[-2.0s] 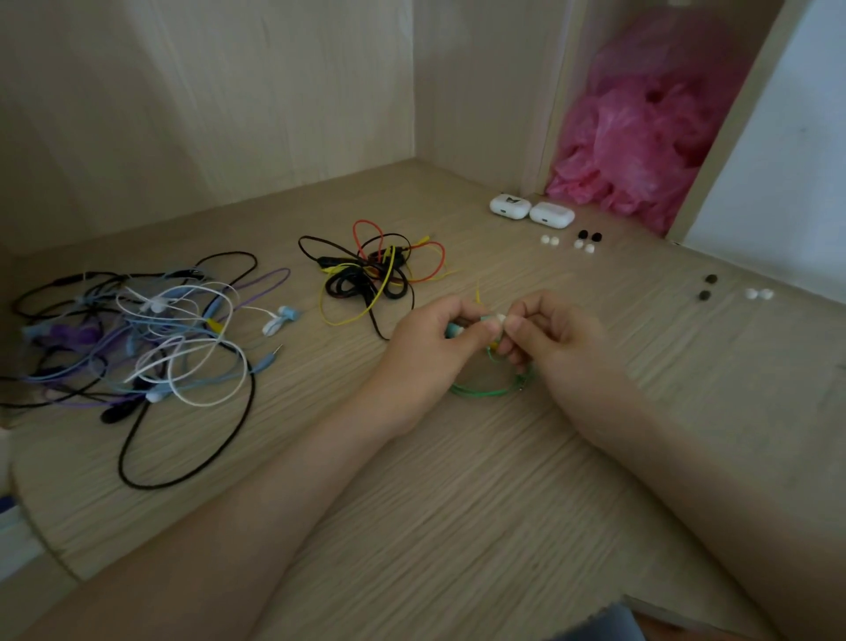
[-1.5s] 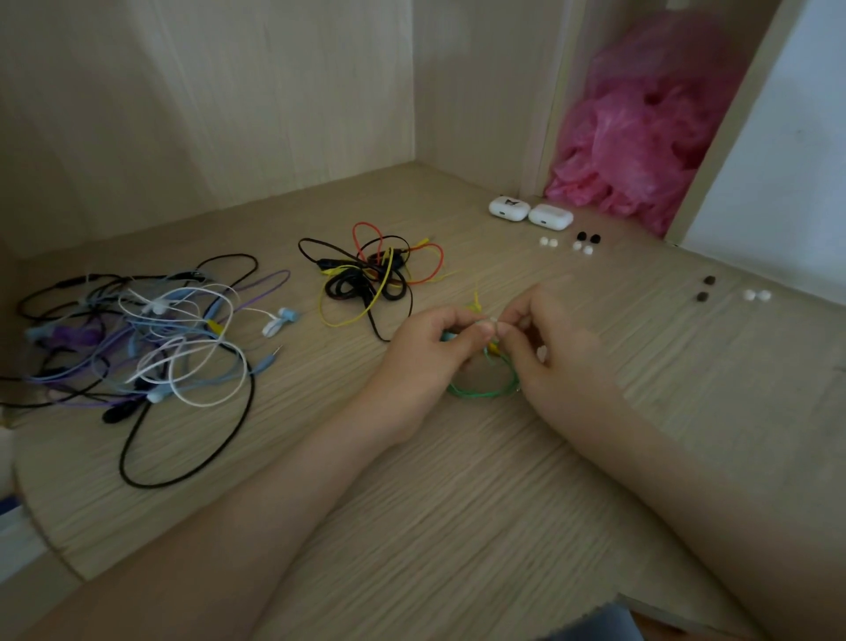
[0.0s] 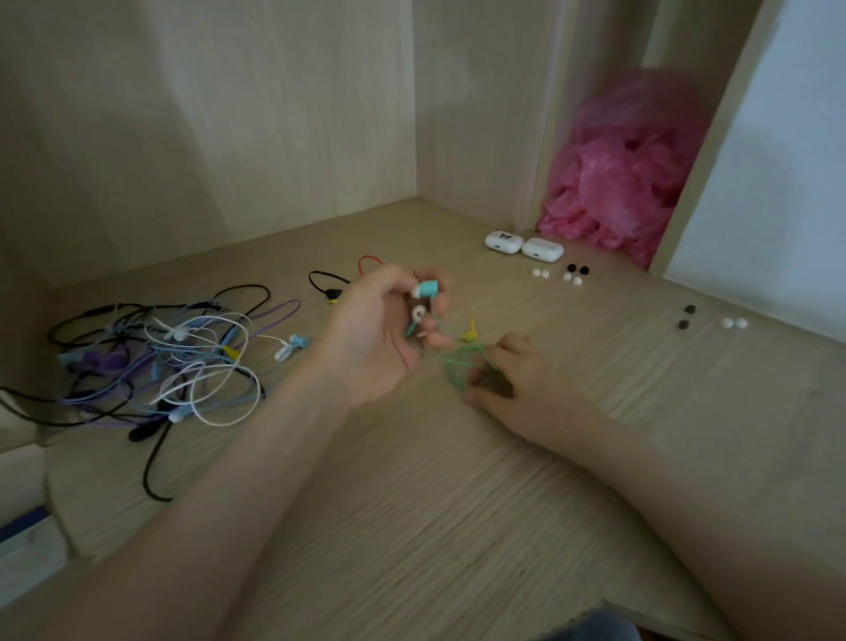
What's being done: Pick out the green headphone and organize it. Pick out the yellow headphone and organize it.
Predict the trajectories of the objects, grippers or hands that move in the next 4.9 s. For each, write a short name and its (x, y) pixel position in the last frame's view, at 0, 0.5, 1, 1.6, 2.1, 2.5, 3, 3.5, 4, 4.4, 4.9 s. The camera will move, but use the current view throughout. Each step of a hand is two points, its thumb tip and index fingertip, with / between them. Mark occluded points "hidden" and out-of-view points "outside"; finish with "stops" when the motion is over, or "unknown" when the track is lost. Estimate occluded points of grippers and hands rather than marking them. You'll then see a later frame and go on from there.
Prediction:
green wired earphones: (449, 346) (541, 381) (269, 261) (108, 338) (164, 329) stops
yellow wired earphones: (334, 295) (334, 295) (334, 295) (334, 295) (334, 295) (311, 218) (350, 159) (288, 126) (303, 163) (290, 142) (320, 178)
red-corded sports earphones: (370, 263) (370, 263) (370, 263) (370, 263) (370, 263) (370, 263) (370, 263) (384, 303) (387, 273) (420, 301) (429, 307)
left hand: (424, 289)/(448, 288) (465, 373)/(438, 351) (327, 285)/(311, 306) (176, 301)/(144, 321) (181, 272)/(169, 281) (394, 275)/(379, 210) (363, 111)/(388, 152) outside/(299, 48) (307, 161)/(299, 202) (227, 7)/(294, 60) (295, 49)/(343, 116)
right hand: (462, 391)/(470, 370) (534, 361)/(525, 358) (293, 238)/(301, 228) (298, 341)/(306, 322) (350, 263)/(360, 284) (336, 177)/(335, 202) (368, 213)/(404, 144) (391, 279)/(380, 276) (407, 196)/(414, 198) (420, 248)/(431, 262) (411, 214)/(400, 233)

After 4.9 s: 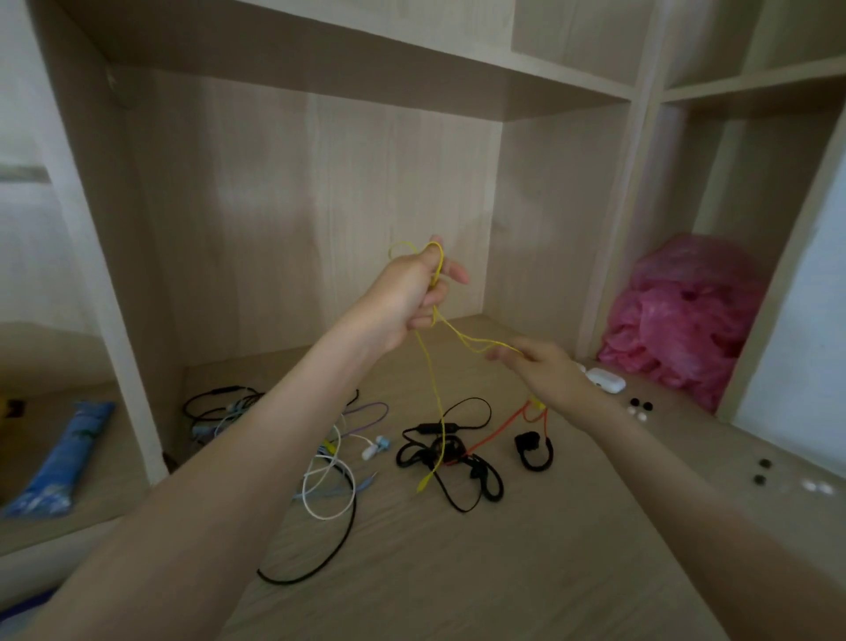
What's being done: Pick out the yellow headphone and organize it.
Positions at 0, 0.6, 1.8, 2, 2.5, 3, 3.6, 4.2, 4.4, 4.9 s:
yellow wired earphones: (443, 324) (454, 322) (625, 522) (619, 518) (590, 524) (564, 536) (585, 534) (558, 540) stops
red-corded sports earphones: (516, 434) (499, 407) stops
white ear tip: (642, 416) (642, 416) (642, 416) (642, 416) (642, 416) (642, 416) (642, 416) (642, 416) (644, 414) (608, 418)
left hand: (437, 237)/(465, 282) (411, 212)/(446, 246) (573, 390)/(543, 424) (610, 404)/(597, 369) (587, 465)/(586, 476) (599, 433)/(576, 456) (604, 430)/(617, 440) (584, 415)/(588, 417) (590, 418)/(598, 417) (595, 424)/(604, 415)
right hand: (498, 348)/(486, 361) (449, 403)/(455, 421) (666, 493)/(637, 479) (651, 476)/(629, 474) (646, 502)/(626, 476) (633, 470)/(634, 460) (614, 446)/(608, 429) (661, 423)/(652, 422) (646, 411)/(643, 408) (628, 403)/(621, 402)

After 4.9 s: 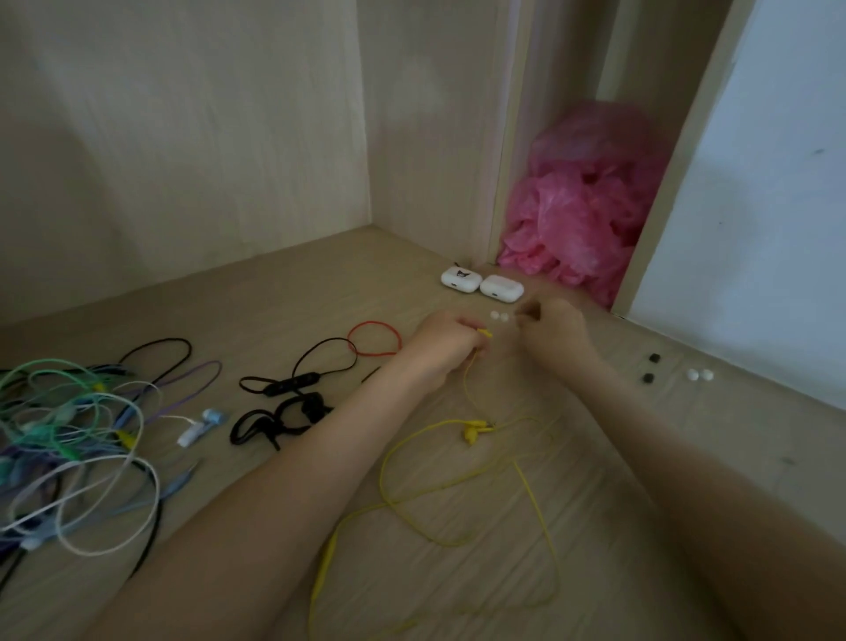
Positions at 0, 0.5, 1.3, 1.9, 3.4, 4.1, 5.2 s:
yellow wired earphones: (443, 489) (441, 504) (442, 512) (435, 519) (456, 512) (440, 494) (448, 483)
white ear tip: (497, 340) (432, 367) (429, 396) (416, 404) hidden hidden hidden
left hand: (484, 346)/(493, 335) (429, 369)/(448, 377) (423, 388)/(437, 399) (420, 392)/(426, 402) (422, 397)/(445, 399) (476, 299)/(475, 331) (460, 298)/(470, 296)
right hand: (522, 314)/(516, 313) (439, 363)/(438, 364) (429, 386)/(421, 401) (425, 388)/(422, 399) (455, 425)/(452, 403) (463, 329)/(462, 308) (505, 304)/(499, 300)

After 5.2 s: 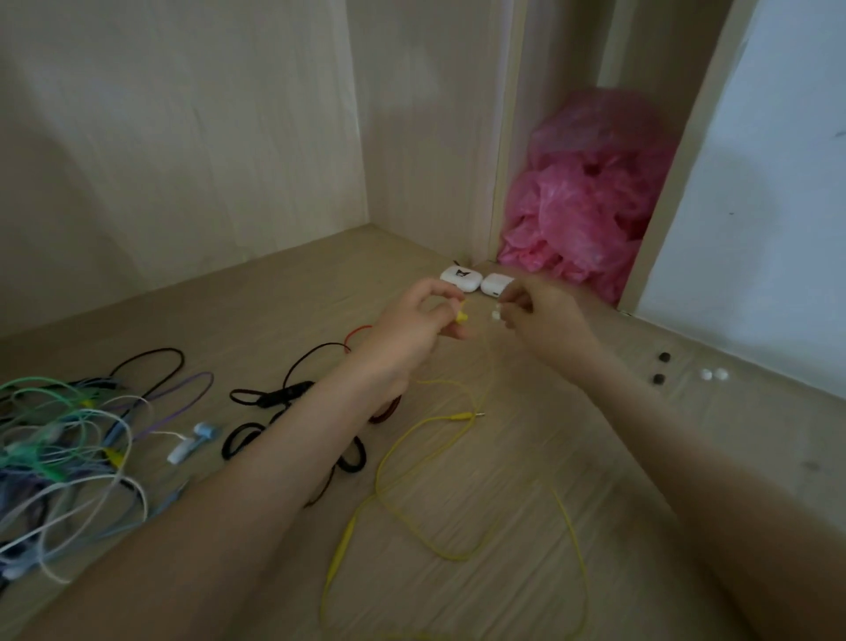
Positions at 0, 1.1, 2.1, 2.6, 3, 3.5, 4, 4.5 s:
yellow wired earphones: (449, 496) (424, 562) (419, 575) (421, 575) (417, 576) stops
left hand: (458, 300)/(468, 298) (409, 395)/(423, 393) (406, 397)/(422, 407) (411, 398)/(427, 404) (406, 390)/(411, 397) (396, 391)/(404, 413) (398, 388)/(414, 408) (397, 396)/(416, 412)
right hand: (506, 305)/(500, 301) (419, 384)/(409, 392) (418, 392)/(414, 409) (418, 394)/(414, 406) (421, 387)/(411, 402) (412, 394)/(402, 412) (418, 384)/(408, 397) (416, 392)/(408, 405)

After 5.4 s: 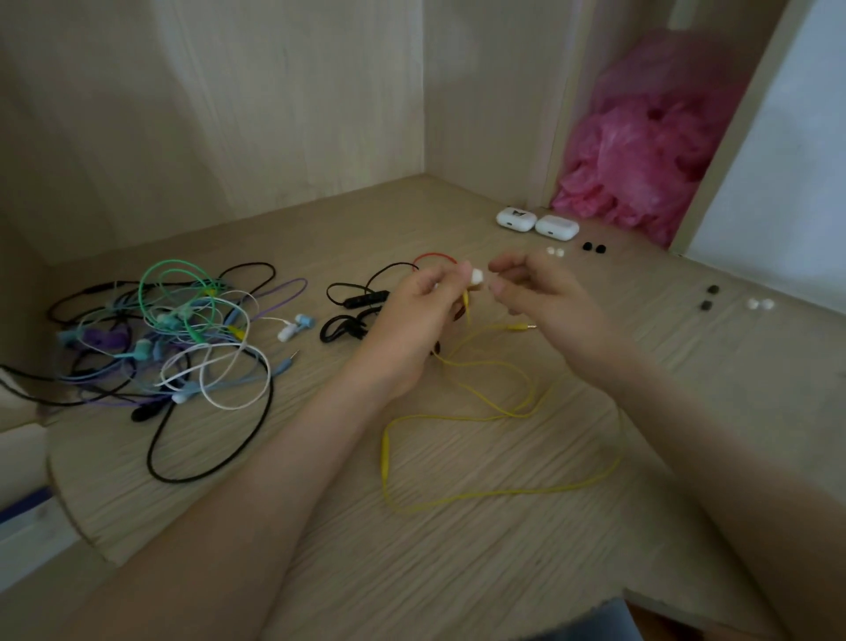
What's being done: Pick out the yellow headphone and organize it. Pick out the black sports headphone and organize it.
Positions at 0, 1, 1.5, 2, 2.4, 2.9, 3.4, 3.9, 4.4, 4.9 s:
yellow wired earphones: (492, 410) (460, 433) (359, 291) (145, 191) (237, 293) (199, 294) stops
black sports earphones: (360, 312) (360, 312) (360, 312) (360, 312) (360, 312) (370, 327) (390, 325) (425, 276) (453, 285) (481, 278)
left hand: (467, 265)/(482, 285) (496, 395)/(487, 387) (341, 271)/(343, 306) (76, 147)/(112, 178) (171, 267)/(167, 280) (284, 258)/(315, 247) (384, 228)/(386, 250) (435, 131)/(441, 155) (474, 271)/(460, 288) (393, 278)/(396, 280)
right hand: (485, 280)/(482, 267) (484, 406)/(495, 411) (338, 226)/(339, 221) (248, 257)/(273, 273) (270, 274)/(258, 261) (330, 329)/(338, 296) (415, 273)/(415, 268) (475, 250)/(479, 247) (635, 177)/(612, 193) (651, 207)/(658, 228)

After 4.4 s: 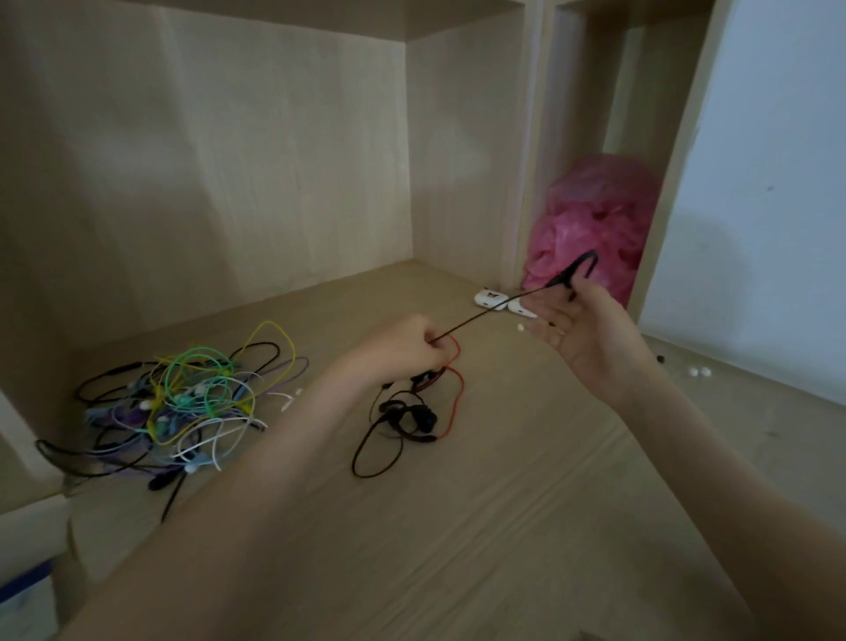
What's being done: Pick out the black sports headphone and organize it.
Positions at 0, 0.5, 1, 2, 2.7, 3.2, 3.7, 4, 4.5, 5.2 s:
black sports earphones: (430, 363) (454, 356) (426, 354) (394, 471) (395, 485) (509, 473) (516, 460) (522, 451) (527, 447) (500, 478)
black ear tip: (564, 324) (564, 324) (564, 324) (564, 324) (564, 324) (564, 324) (564, 324) (564, 324) (538, 317) (455, 375)
left hand: (449, 350)/(438, 364) (382, 356)/(384, 358) (393, 230)/(405, 297) (367, 396)/(380, 382) (410, 370)/(429, 364) (539, 397)/(536, 407) (549, 346)/(552, 343) (531, 330)/(535, 336) (513, 326)/(526, 314) (446, 371)/(455, 378)
right hand: (568, 276)/(550, 289) (587, 296)/(592, 314) (508, 315)/(483, 317) (451, 388)/(445, 395) (451, 389)/(437, 390) (573, 403)/(561, 400) (574, 328)/(565, 336) (562, 322)/(563, 323) (544, 313)/(533, 325) (458, 375)/(450, 371)

